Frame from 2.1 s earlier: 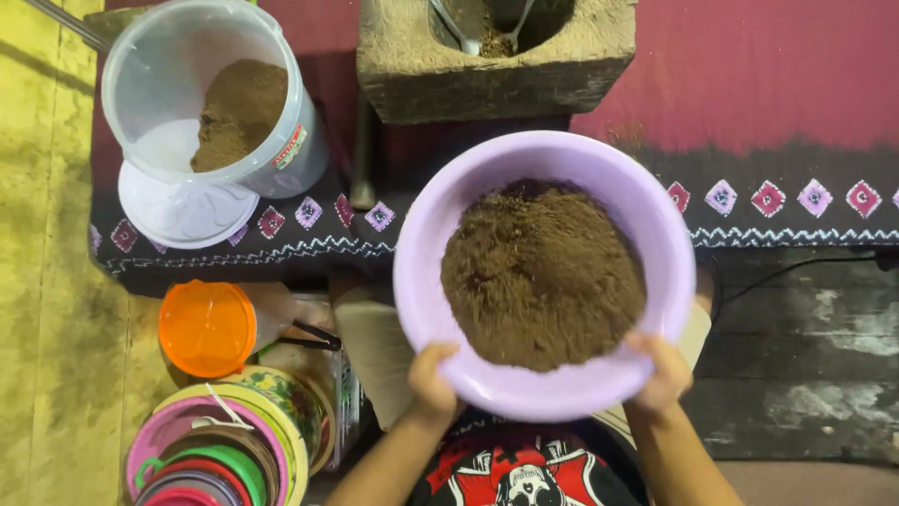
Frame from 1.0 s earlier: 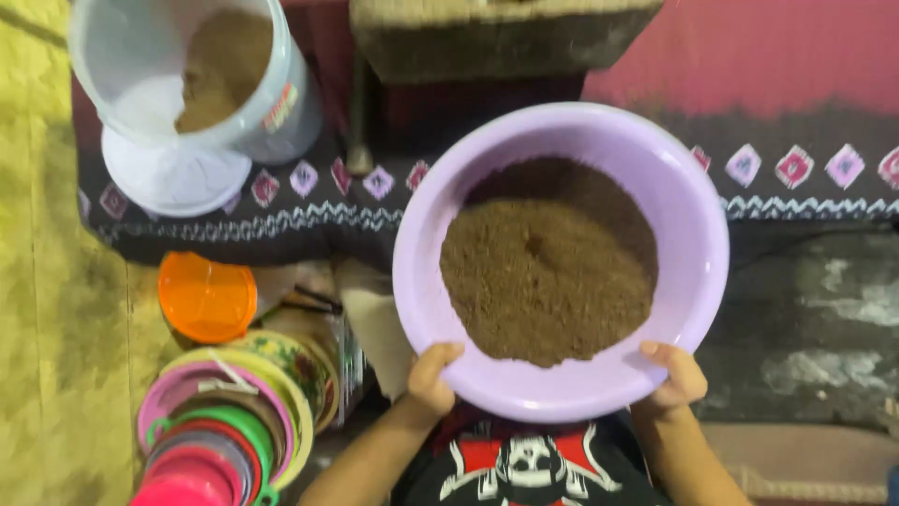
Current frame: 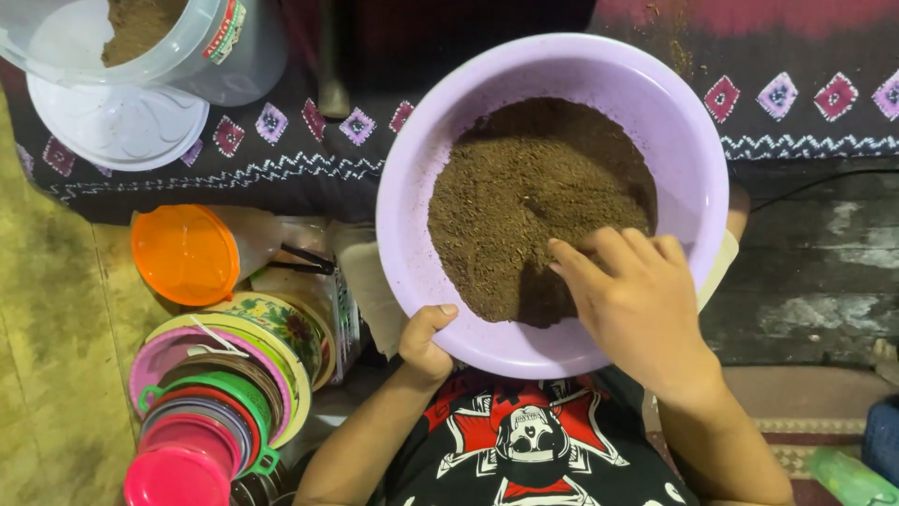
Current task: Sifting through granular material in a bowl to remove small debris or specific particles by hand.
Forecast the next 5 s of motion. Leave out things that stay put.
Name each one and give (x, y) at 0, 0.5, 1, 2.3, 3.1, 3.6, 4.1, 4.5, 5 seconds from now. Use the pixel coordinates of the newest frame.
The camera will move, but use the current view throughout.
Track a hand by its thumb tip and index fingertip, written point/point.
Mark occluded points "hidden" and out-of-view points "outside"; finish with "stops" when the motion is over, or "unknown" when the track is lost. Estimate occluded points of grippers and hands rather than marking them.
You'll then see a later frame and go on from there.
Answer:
lilac plastic bowl of brown powder: (552, 207) (562, 211) (557, 206) (527, 198) (467, 172) (466, 176) (550, 183) (555, 211) (548, 194)
left hand: (442, 316)/(450, 269) (456, 324)/(452, 258) (480, 324)/(453, 256) (432, 305)/(428, 245) (386, 267)/(389, 224) (377, 286)/(377, 222) (448, 296)/(441, 238) (453, 289)/(461, 281) (448, 311)/(460, 287)
right hand: (565, 266)/(560, 235) (551, 262)/(554, 250) (584, 239)/(573, 232) (579, 231)/(557, 218) outside (576, 100)/outside (630, 274)/(641, 271) (625, 275)/(637, 278) (628, 267)/(677, 233)

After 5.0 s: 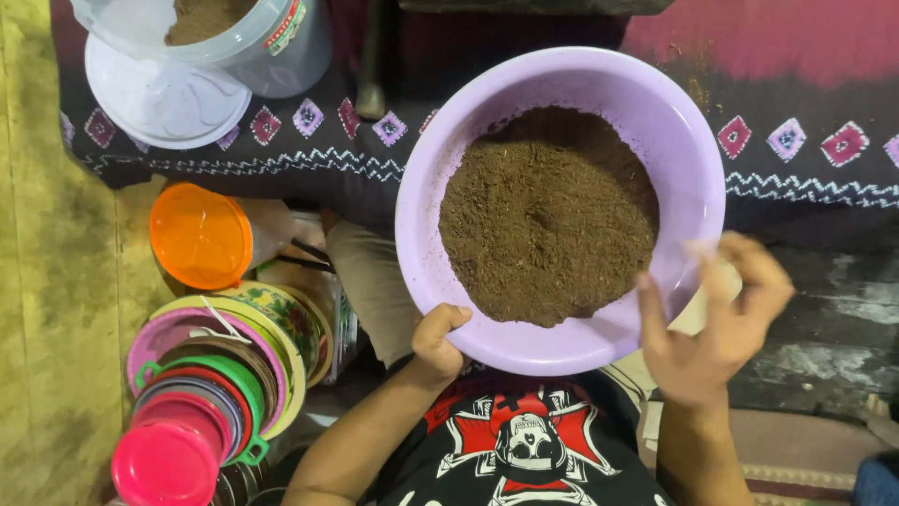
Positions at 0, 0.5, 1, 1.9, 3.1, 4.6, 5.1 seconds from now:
lilac plastic bowl of brown powder: (559, 211) (571, 221) (532, 217) (509, 199) (566, 217) (563, 220) (577, 229)
left hand: (455, 316)/(468, 294) (492, 317)/(449, 243) (457, 313)/(432, 264) (420, 278)/(427, 247) (480, 292)/(481, 273) (474, 306)/(473, 274) (485, 313)/(484, 291)
right hand: (635, 279)/(684, 246) (507, 289)/(511, 284) (563, 247)/(574, 245) (599, 191)/(651, 114) (685, 267)/(663, 245) (653, 308)/(671, 253) (662, 319)/(679, 287)

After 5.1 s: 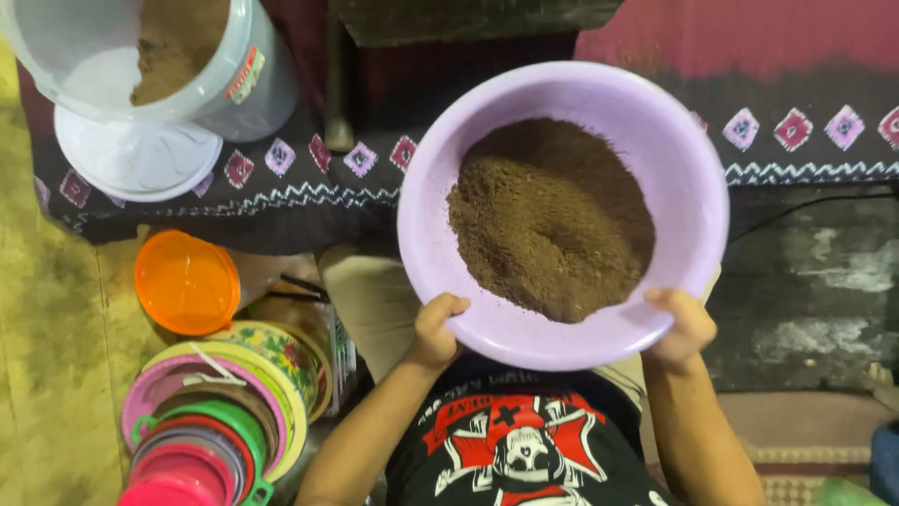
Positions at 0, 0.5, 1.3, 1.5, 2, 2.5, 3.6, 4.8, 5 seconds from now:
lilac plastic bowl of brown powder: (562, 215) (564, 217) (548, 208) (580, 206) (564, 212) (553, 204) (542, 202) (541, 198) (560, 212)
left hand: (474, 307)/(475, 286) (468, 329)/(471, 284) (468, 306)/(471, 285) (451, 337)/(464, 288) (479, 308)/(477, 270) (477, 296)/(479, 281) (460, 299)/(462, 287) (460, 288)/(461, 273) (463, 312)/(466, 289)
right hand: (659, 299)/(674, 264) (658, 312)/(668, 268) (649, 286)/(646, 257) (667, 303)/(666, 296) (645, 297)/(646, 276) (634, 278)/(643, 287) (633, 280)/(627, 264) (616, 267)/(622, 279) (653, 292)/(649, 277)

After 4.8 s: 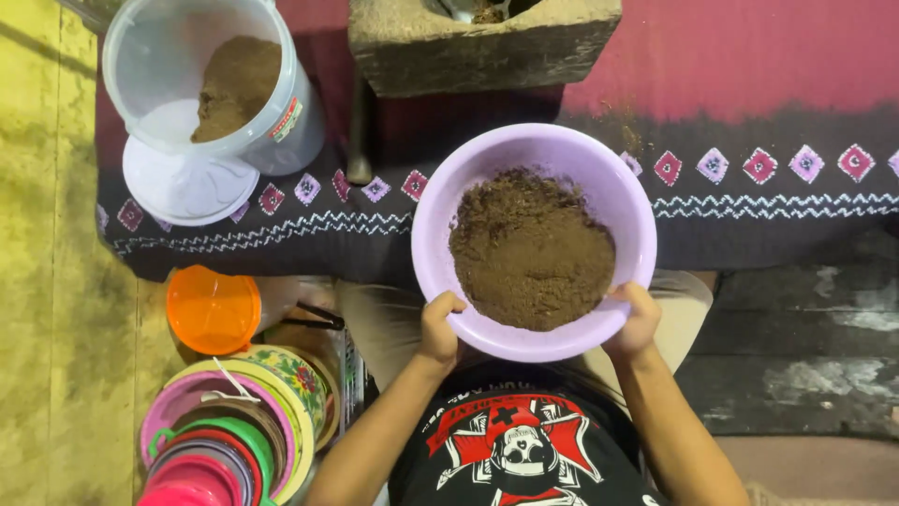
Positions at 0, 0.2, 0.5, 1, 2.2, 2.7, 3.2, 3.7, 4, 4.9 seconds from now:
lilac plastic bowl of brown powder: (534, 243) (550, 255) (533, 282) (535, 284) (545, 293) (544, 272) (543, 267) (538, 277) (564, 281) (566, 280)
left hand: (463, 321)/(464, 309) (465, 342)/(469, 322) (469, 348)/(469, 335) (464, 358)/(466, 335) (454, 386)/(459, 330) (462, 363)/(465, 351) (466, 356)/(467, 350) (463, 345)/(462, 327) (455, 358)/(466, 331) (476, 356)/(474, 342)
right hand: (603, 304)/(609, 316) (640, 328)/(635, 315) (617, 338)/(636, 351) (628, 338)/(618, 310) (633, 368)/(628, 328) (623, 349)/(623, 341) (618, 340)/(619, 332) (622, 336)/(615, 310) (637, 354)/(638, 325) (627, 338)/(634, 341)

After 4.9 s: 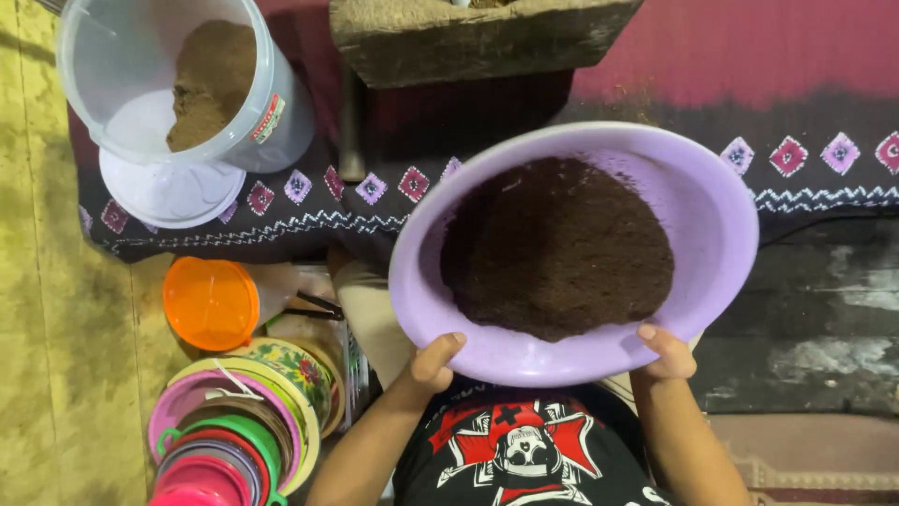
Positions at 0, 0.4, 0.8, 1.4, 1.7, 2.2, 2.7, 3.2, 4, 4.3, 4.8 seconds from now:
lilac plastic bowl of brown powder: (572, 254) (544, 236) (536, 228) (524, 297) (527, 246) (516, 227) (540, 217) (547, 238) (547, 228) (543, 203) (528, 226)
left hand: (478, 334)/(475, 319) (466, 318)/(468, 303) (440, 300)/(444, 296) (457, 259)/(468, 218) (405, 288)/(416, 232) (462, 320)/(450, 286) (492, 327)/(471, 299) (492, 333)/(474, 310) (490, 327)/(478, 311) (483, 320)/(483, 311) (485, 333)/(469, 298)
right hand: (633, 313)/(641, 315) (624, 305)/(627, 293) (645, 283)/(648, 238) (622, 239)/(589, 237) (629, 299)/(606, 254) (573, 309)/(574, 266) (576, 310)/(598, 270) (576, 320)/(598, 281) (577, 314)/(602, 277) (575, 310)/(600, 268) (611, 303)/(613, 252)

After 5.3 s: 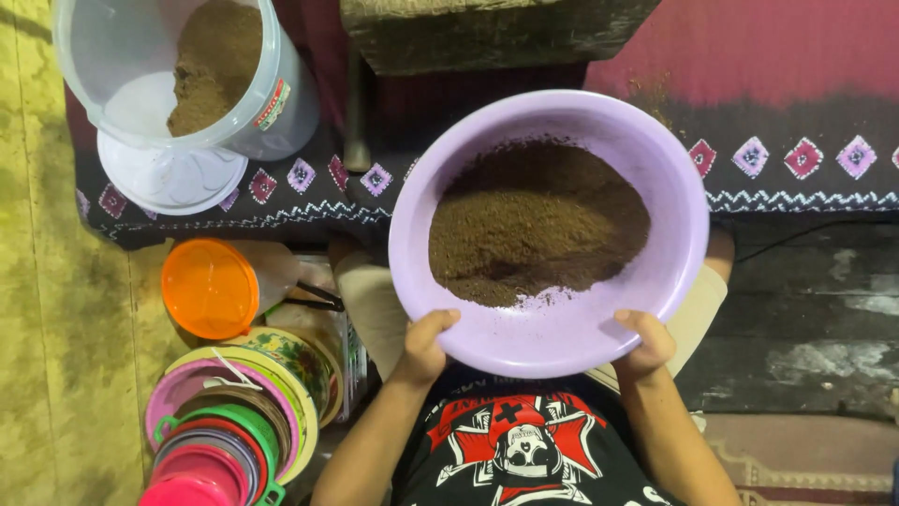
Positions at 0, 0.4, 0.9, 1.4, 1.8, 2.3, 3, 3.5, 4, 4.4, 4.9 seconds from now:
lilac plastic bowl of brown powder: (548, 233) (541, 236) (542, 255) (543, 223) (535, 256) (528, 258) (533, 243) (532, 249) (530, 250) (541, 244) (535, 241)
left hand: (461, 318)/(462, 299) (460, 319)/(462, 305) (467, 330)/(466, 313) (450, 307)/(459, 300) (449, 319)/(458, 321) (455, 329)/(447, 318) (449, 319)/(447, 311) (453, 313)/(450, 303) (460, 322)/(457, 311) (464, 324)/(463, 321) (461, 321)/(458, 321)
right hand: (626, 325)/(625, 285) (621, 309)/(615, 298) (625, 327)/(616, 299) (626, 296)/(616, 286) (622, 313)/(610, 275) (624, 322)/(630, 309) (609, 317)/(602, 279) (607, 312)/(612, 307) (604, 306)/(596, 292) (600, 304)/(597, 279) (602, 290)/(607, 290)

